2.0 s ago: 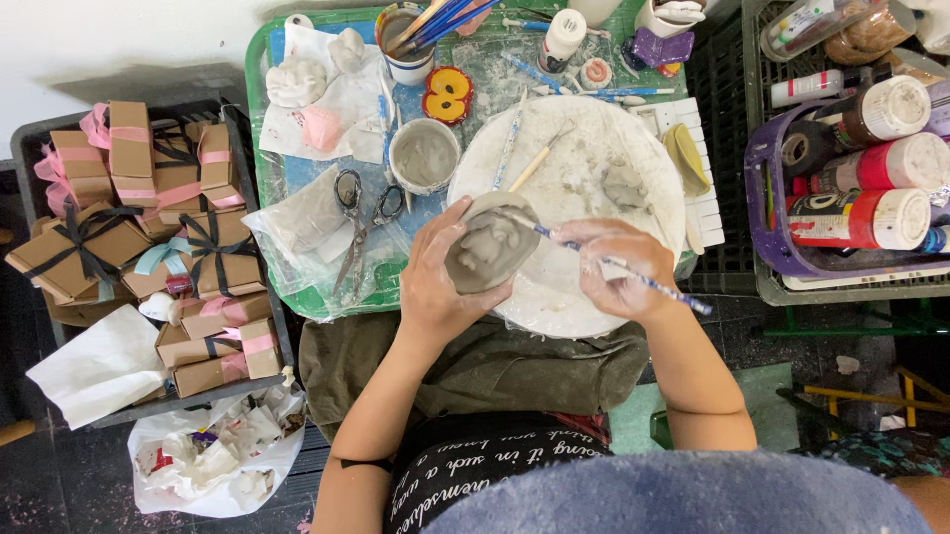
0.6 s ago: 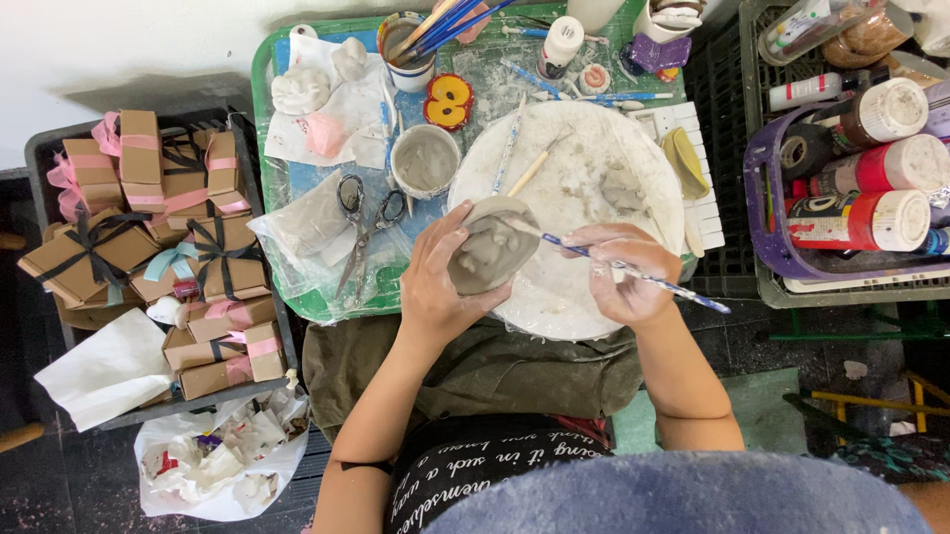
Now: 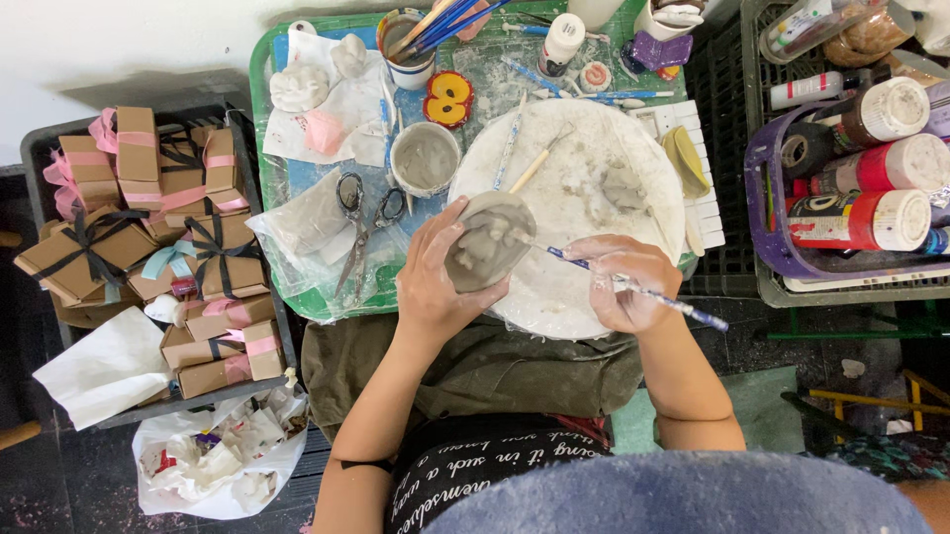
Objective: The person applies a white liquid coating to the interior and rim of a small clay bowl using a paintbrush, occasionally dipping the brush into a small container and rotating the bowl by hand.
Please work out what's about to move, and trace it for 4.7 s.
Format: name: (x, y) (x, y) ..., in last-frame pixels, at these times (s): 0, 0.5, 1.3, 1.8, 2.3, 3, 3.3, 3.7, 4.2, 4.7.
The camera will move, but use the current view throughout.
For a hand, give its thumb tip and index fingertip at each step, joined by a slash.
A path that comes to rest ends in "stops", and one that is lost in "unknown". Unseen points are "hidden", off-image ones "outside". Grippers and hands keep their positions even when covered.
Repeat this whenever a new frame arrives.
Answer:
blue and white paintbrush: (620, 280) (589, 293) (617, 278) (620, 284) (627, 269) (591, 274) (577, 292) (629, 278) (613, 225) (605, 255)
left hand: (505, 277)/(457, 224) (507, 274)/(466, 223) (506, 270)/(458, 216) (508, 267)/(458, 214) (510, 266)/(454, 202) (512, 268)/(468, 206) (515, 270)/(471, 207) (513, 271)/(464, 196) stops
right hand: (591, 270)/(597, 259) (568, 274)/(567, 271) (598, 265)/(603, 252) (589, 268)/(597, 255) (611, 264)/(623, 249) (560, 271)/(553, 246) (550, 284)/(538, 260) (592, 264)/(598, 248) (577, 223)/(590, 206) (570, 241)/(583, 233)

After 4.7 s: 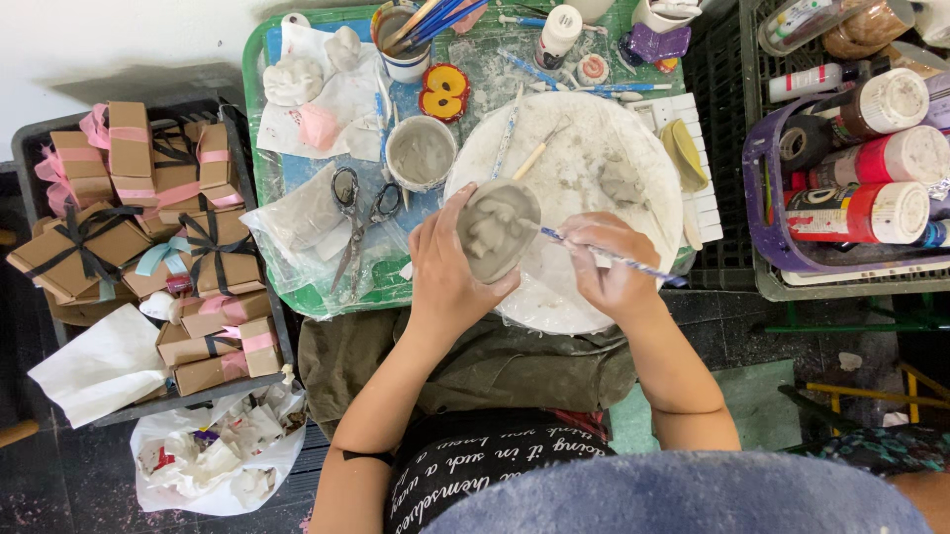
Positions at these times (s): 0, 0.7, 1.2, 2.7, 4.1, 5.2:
blue and white paintbrush: (604, 252) (603, 247) (598, 240) (627, 283) (608, 292) (687, 271)
left hand: (512, 272)/(465, 193) (511, 274)/(464, 192) (513, 271)/(471, 196) (507, 269)/(450, 200) (519, 267)/(483, 216) (517, 268)/(464, 207)
right hand: (569, 238)/(582, 230) (566, 233)/(579, 222) (560, 227)/(582, 214) (595, 264)/(604, 261) (579, 264)/(588, 268) (675, 253)/(697, 243)

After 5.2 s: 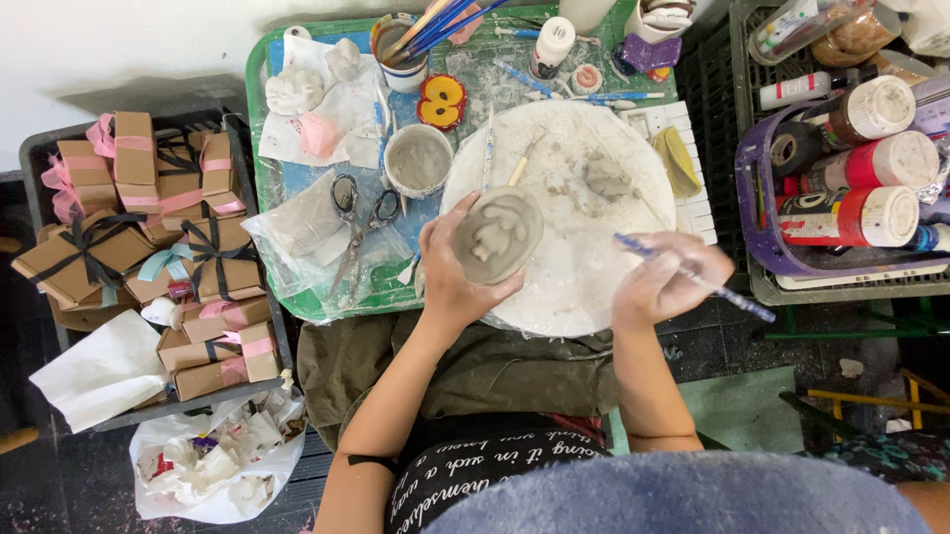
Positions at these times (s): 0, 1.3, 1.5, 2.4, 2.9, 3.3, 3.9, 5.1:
small grey clay bowl: (497, 234) (501, 231) (503, 231) (467, 225) (338, 227) (347, 232) (379, 238) (346, 240)
blue and white paintbrush: (683, 271) (663, 271) (618, 269) (666, 213) (455, 144) (454, 155) (533, 157) (455, 182)
left hand: (517, 270)/(464, 209) (528, 267)/(466, 190) (527, 268)/(464, 191) (500, 255)/(423, 191) (357, 260)/(313, 217) (381, 254)/(305, 221) (420, 261)/(324, 230) (396, 253)/(284, 239)
right hand: (671, 254)/(693, 244) (640, 254)/(656, 243) (584, 260)/(594, 249) (640, 195)/(644, 186) (445, 153)/(437, 146) (454, 170)/(436, 161) (528, 165)/(522, 145) (462, 190)/(443, 177)

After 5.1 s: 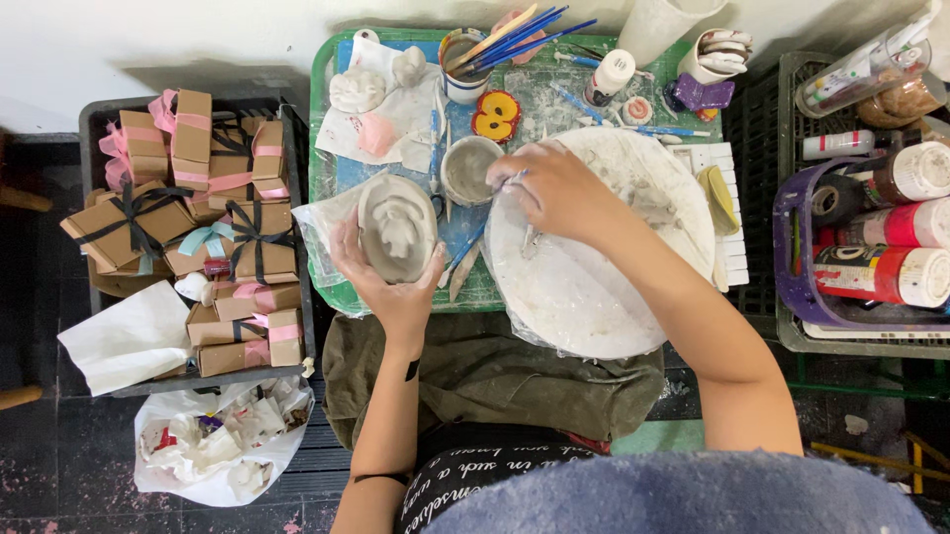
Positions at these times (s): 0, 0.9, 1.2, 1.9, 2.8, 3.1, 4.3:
small grey clay bowl: (396, 227) (420, 229) (442, 232) (455, 231) (457, 234) stops
blue and white paintbrush: (506, 185) (586, 234) (557, 275) (556, 292) (586, 253) (590, 256) (584, 250)
left hand: (441, 246)/(341, 218) (466, 248)/(369, 215) (486, 254)/(392, 222) (492, 255)/(409, 230) (497, 260)/(403, 228) (499, 259)/(407, 230) (500, 258)/(414, 228)
right hand: (511, 194)/(496, 180) (566, 238)/(570, 226) (537, 273)/(547, 262) (534, 284)/(535, 276) (569, 255)/(577, 239) (574, 257)/(584, 243) (567, 249)/(575, 233)

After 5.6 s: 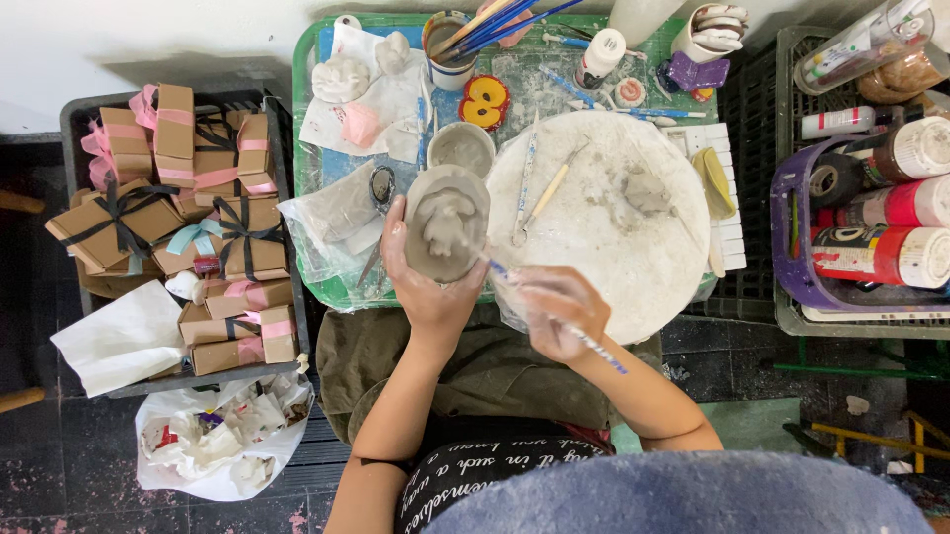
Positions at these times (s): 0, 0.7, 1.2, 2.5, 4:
blue and white paintbrush: (551, 310) (548, 308) (549, 298) (562, 293) (574, 302)
right hand: (527, 294)/(524, 288) (531, 295)/(532, 284) (526, 284)/(527, 272) (546, 287)/(545, 280) (552, 287)/(558, 275)

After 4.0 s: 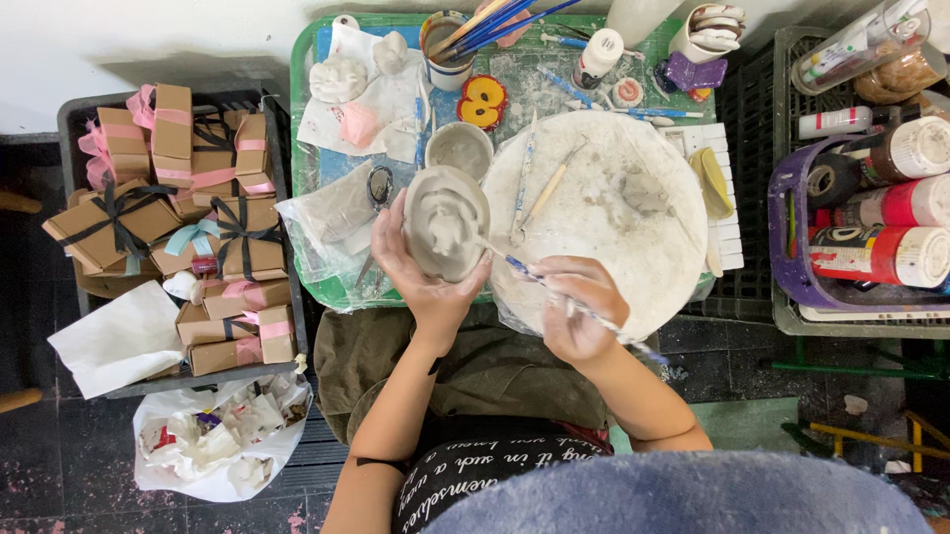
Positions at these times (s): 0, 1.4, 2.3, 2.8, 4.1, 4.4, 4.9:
small grey clay bowl: (445, 224) (451, 222) (454, 225) (473, 223) (362, 236) (380, 229) (445, 227)
blue and white paintbrush: (573, 301) (566, 289) (562, 280) (600, 278) (490, 129) (529, 131) (549, 253)
left hand: (488, 252)/(389, 207) (494, 252)/(400, 207) (496, 253)/(404, 211) (489, 246)/(435, 228) (401, 244)/(320, 257) (412, 244)/(338, 242) (458, 252)/(404, 234)
right hand: (552, 286)/(557, 275) (540, 270)/(544, 260) (539, 266)/(542, 257) (590, 273)/(598, 257) (477, 144)/(477, 129) (541, 119)/(544, 98) (530, 252)/(534, 239)

